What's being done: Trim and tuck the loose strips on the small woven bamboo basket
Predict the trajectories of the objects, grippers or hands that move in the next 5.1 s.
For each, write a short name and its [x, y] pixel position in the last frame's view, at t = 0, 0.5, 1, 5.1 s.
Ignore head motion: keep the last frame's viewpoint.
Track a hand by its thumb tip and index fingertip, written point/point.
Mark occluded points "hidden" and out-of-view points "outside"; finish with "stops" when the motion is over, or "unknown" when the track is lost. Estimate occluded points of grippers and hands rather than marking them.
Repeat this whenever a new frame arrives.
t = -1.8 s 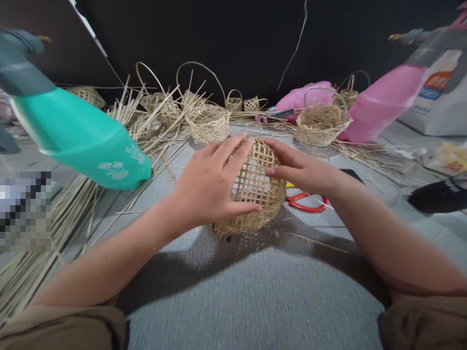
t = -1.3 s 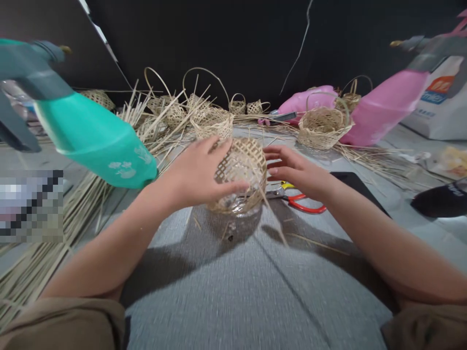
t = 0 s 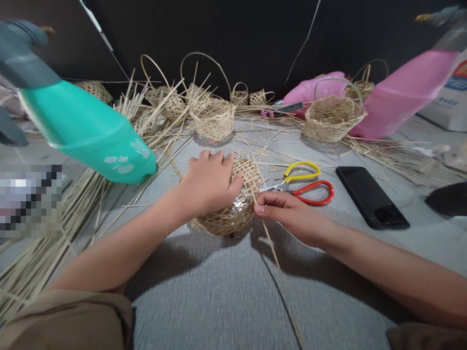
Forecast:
small woven bamboo basket: [228, 196] [228, 196] [232, 190] [253, 164]
left hand: [237, 173]/[230, 156] [239, 175]/[231, 156] [253, 210]/[241, 153] [276, 209]/[260, 128]
right hand: [247, 209]/[264, 216] [257, 212]/[269, 217] [252, 224]/[265, 230] [283, 156]/[281, 166]

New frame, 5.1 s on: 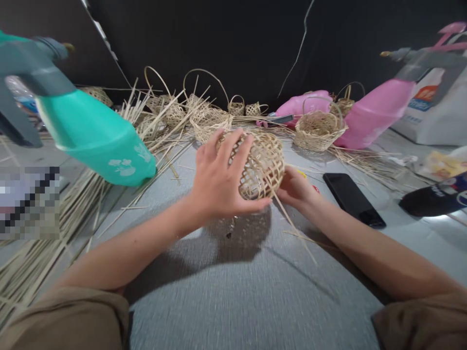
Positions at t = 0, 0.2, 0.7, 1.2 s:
small woven bamboo basket: [250, 169] [237, 170] [240, 171] [241, 173]
left hand: [270, 209]/[257, 138] [266, 199]/[244, 140] [266, 209]/[250, 143] [270, 205]/[247, 145]
right hand: [276, 162]/[274, 171] [269, 189]/[274, 189] [279, 176]/[278, 181] [270, 199]/[262, 190]

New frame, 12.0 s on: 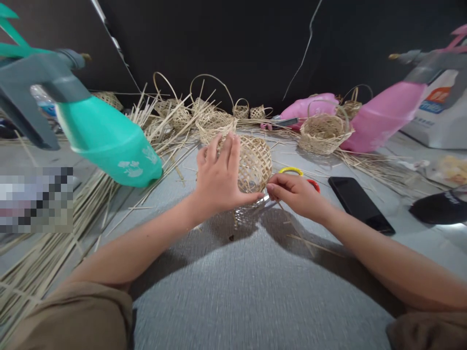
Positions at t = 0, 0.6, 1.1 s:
left hand: [268, 202]/[243, 134] [268, 204]/[249, 141] [269, 204]/[247, 143]
right hand: [265, 186]/[271, 198] [267, 188]/[275, 198] [271, 199]/[278, 208]

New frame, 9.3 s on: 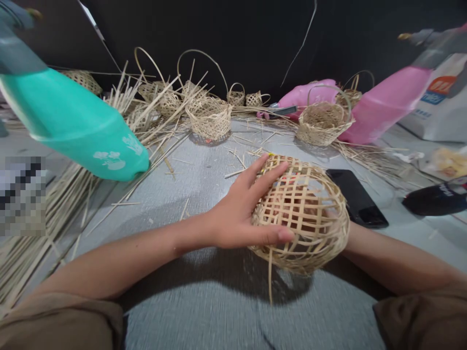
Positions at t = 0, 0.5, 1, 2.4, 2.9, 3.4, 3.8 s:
small woven bamboo basket: [298, 214] [303, 216] [299, 201] [254, 200] [253, 200] [255, 201] [252, 190]
left hand: [290, 251]/[287, 165] [298, 269]/[286, 160] [292, 224]/[273, 152] [269, 218]/[258, 166] [268, 216]/[257, 165] [262, 189]/[258, 165] [249, 164]/[246, 147]

